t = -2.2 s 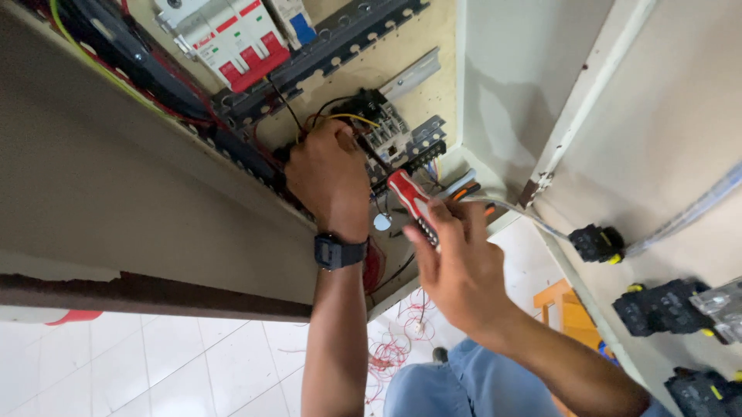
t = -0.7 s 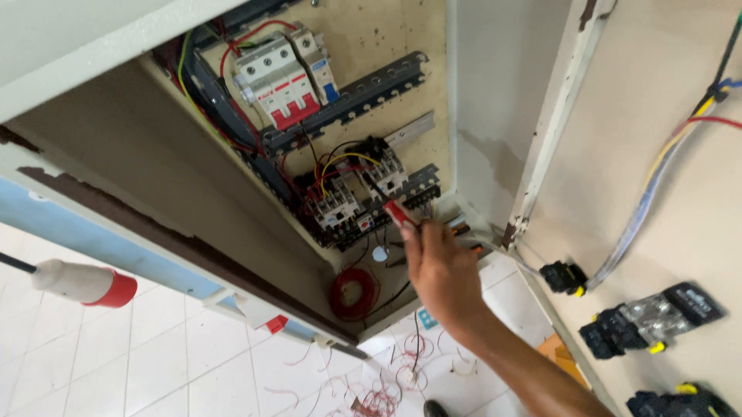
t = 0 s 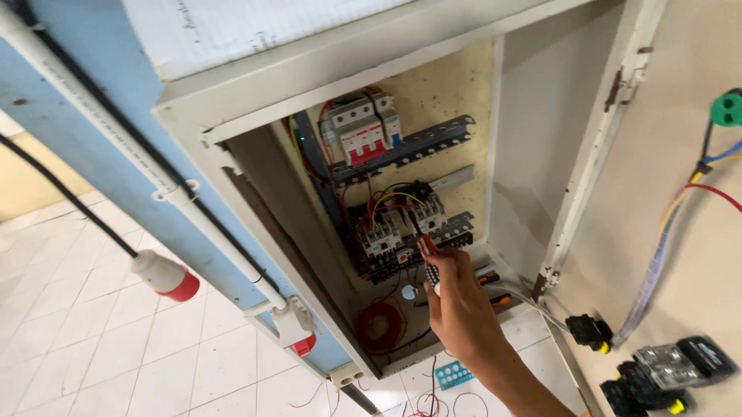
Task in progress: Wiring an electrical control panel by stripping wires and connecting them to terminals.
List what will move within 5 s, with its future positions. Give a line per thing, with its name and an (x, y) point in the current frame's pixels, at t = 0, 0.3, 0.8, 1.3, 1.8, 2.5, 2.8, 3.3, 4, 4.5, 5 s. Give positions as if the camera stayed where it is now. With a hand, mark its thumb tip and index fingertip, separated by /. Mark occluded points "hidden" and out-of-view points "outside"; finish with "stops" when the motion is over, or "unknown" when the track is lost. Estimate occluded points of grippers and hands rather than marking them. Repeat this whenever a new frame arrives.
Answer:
red and white handled screwdriver: (427, 248) (424, 253) (428, 247) (429, 255) (430, 255) (433, 251) (435, 253) (438, 258) (465, 365) (400, 348) (405, 330)
right hand: (425, 285)/(433, 258) (411, 287)/(443, 248) (430, 282)/(453, 245) (429, 282)/(456, 249) (434, 284)/(446, 267) (436, 272)/(440, 246) (436, 273)/(442, 248) (439, 280)/(445, 253) outside/(455, 357) (401, 352)/(408, 351) (397, 341)/(392, 335)

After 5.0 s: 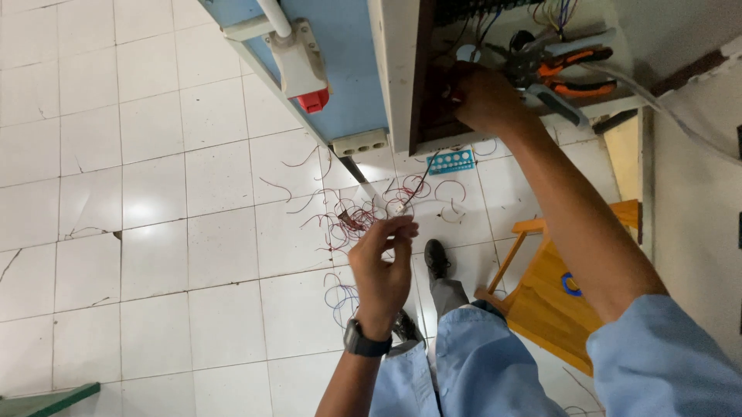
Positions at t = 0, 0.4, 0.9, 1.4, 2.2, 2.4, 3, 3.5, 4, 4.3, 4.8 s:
red and white handled screwdriver: (483, 86) (496, 68) (496, 56) (458, 26) (465, 40) (493, 72) (542, 5) stops
short red wire piece: hidden hidden hidden hidden hidden hidden (499, 47) (453, 22) (439, 17) (434, 16) (433, 1)
black wire piece: (480, 104) (480, 104) (480, 104) hidden hidden hidden hidden hidden (495, 69) (604, 149) hidden
left hand: (398, 237)/(412, 221) (461, 98)/(464, 93) (438, 119)/(442, 112) (451, 167)/(459, 163) (450, 137)/(457, 118) (443, 135)/(454, 120) (504, 51)/(510, 53) (465, 54)/(476, 36) (450, 52)/(461, 36) (436, 50)/(452, 38) (448, 41)/(461, 25)
right hand: (443, 105)/(437, 96) (462, 92)/(468, 86) (499, 73)/(492, 63) (441, 85)/(436, 69) (443, 101)/(426, 90) (469, 41)/(465, 46) outside (462, 87)/(459, 82) (509, 56)/(506, 66) (645, 139)/(621, 135) (534, 167)/(513, 122)

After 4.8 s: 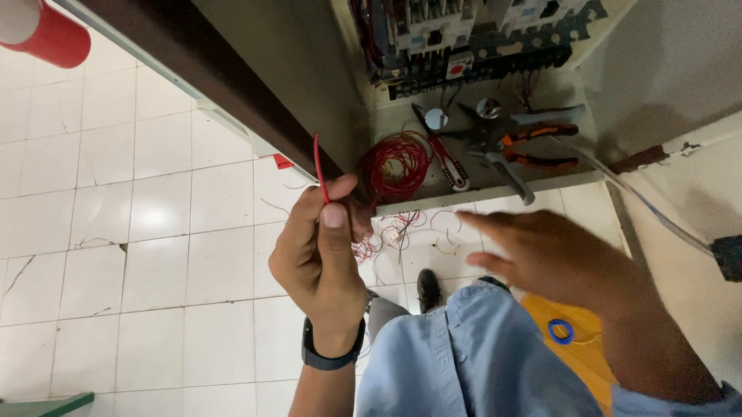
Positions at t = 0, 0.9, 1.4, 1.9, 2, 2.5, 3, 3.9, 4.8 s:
grey wire stripper: (488, 139) (488, 139) (520, 117) (579, 174) (539, 199) (474, 203) (479, 218) (510, 212) (503, 193)
short red wire piece: (320, 170) (399, 166) (416, 176) (371, 190) (385, 187) (396, 153) (470, 169) (474, 174) (483, 174)
left hand: (330, 208)/(352, 184) (396, 190)/(417, 175) (417, 189)/(424, 183) (368, 207)/(390, 193) (381, 200)/(402, 190) (394, 167)/(413, 161) (463, 180)/(485, 177) (476, 185)/(485, 184) (478, 180)/(486, 181)
right hand: (471, 262)/(457, 212) (488, 167)/(514, 109) (512, 144)/(531, 107) (532, 204)/(535, 200) (520, 223)/(505, 189) (519, 231)/(492, 157) (506, 231)/(470, 159) (538, 241)/(523, 151) (533, 215)/(510, 170)

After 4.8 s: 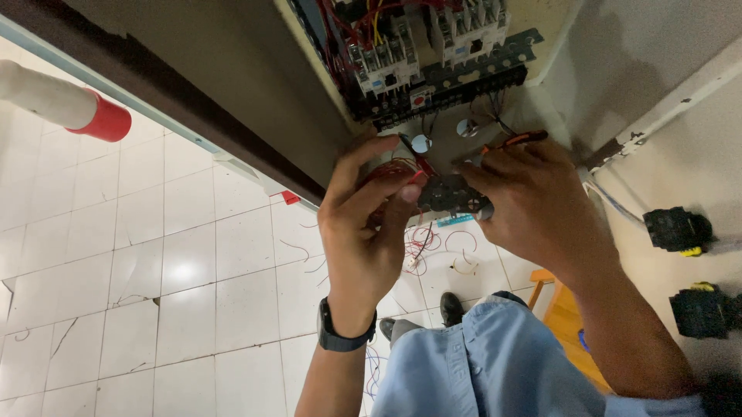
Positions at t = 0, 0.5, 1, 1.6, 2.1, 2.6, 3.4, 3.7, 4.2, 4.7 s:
grey wire stripper: (457, 195) (468, 229) (458, 268) (447, 270) (436, 267) (452, 260) (470, 287) (471, 289) (476, 297) (472, 300)
short red wire piece: (416, 177) (388, 241) (409, 282) (348, 327) (364, 290) (369, 279) (415, 301) (420, 300) (429, 310) (429, 300)
left hand: (411, 181)/(422, 182) (382, 244)/(407, 246) (396, 282)/(405, 291) (332, 334)/(356, 331) (353, 297)/(362, 286) (378, 278)/(372, 280) (413, 294)/(414, 300) (418, 294)/(416, 303) (401, 293)/(420, 306) (415, 313)/(396, 339)
right hand: (493, 212)/(463, 176) (483, 235)/(464, 182) (498, 251)/(453, 205) (501, 280)/(446, 210) (503, 272)/(441, 214) (497, 257)/(444, 207) (521, 274)/(464, 223) (522, 278)/(467, 225) (516, 269)/(470, 238) (504, 296)/(474, 258)

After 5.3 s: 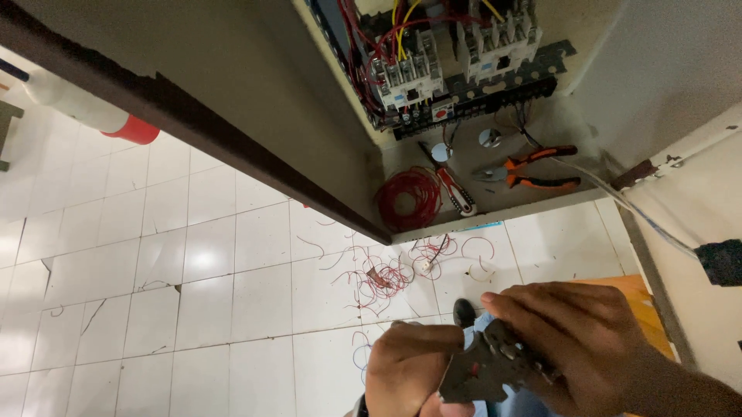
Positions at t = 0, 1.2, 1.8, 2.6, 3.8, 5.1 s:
grey wire stripper: (493, 357) (491, 260) (495, 233) (620, 114) (487, 222) (462, 236)
short red wire piece: (473, 370) (460, 265) hidden hidden (467, 213) (428, 261)
left hand: (465, 398)/(436, 387) (434, 287)/(414, 316) (467, 235)/(438, 289) (435, 301)/(421, 342) (455, 227)/(427, 280) (406, 286)/(396, 339)
right hand: (513, 359)/(487, 300) (511, 245)/(496, 219) (502, 229)/(497, 206) (655, 85)/(594, 116) (510, 206)/(491, 196) (488, 214)/(474, 195)

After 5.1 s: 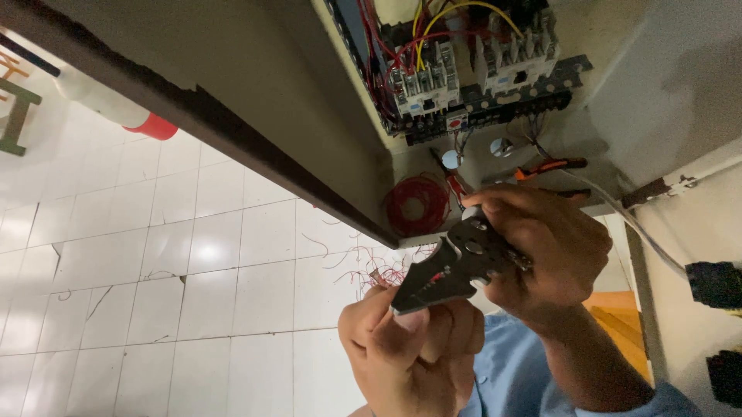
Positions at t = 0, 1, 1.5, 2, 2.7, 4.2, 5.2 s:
grey wire stripper: (470, 254) (506, 229) (507, 265) (495, 179) (516, 209) (535, 256) (554, 247)
short red wire piece: (436, 278) (464, 247) (493, 293) (351, 368) (383, 240) (413, 182) (471, 226)
left hand: (413, 302)/(400, 352) (472, 258)/(468, 266) (482, 315)/(464, 354) (350, 372)/(352, 403) (387, 261)/(428, 274) (431, 198)/(464, 211) (458, 232)/(474, 224)
right hand: (497, 234)/(484, 214) (521, 214)/(498, 200) (513, 270)/(512, 231) (505, 129)/(545, 120) (468, 236)/(452, 217) (583, 276)/(504, 266) (484, 226)/(484, 218)

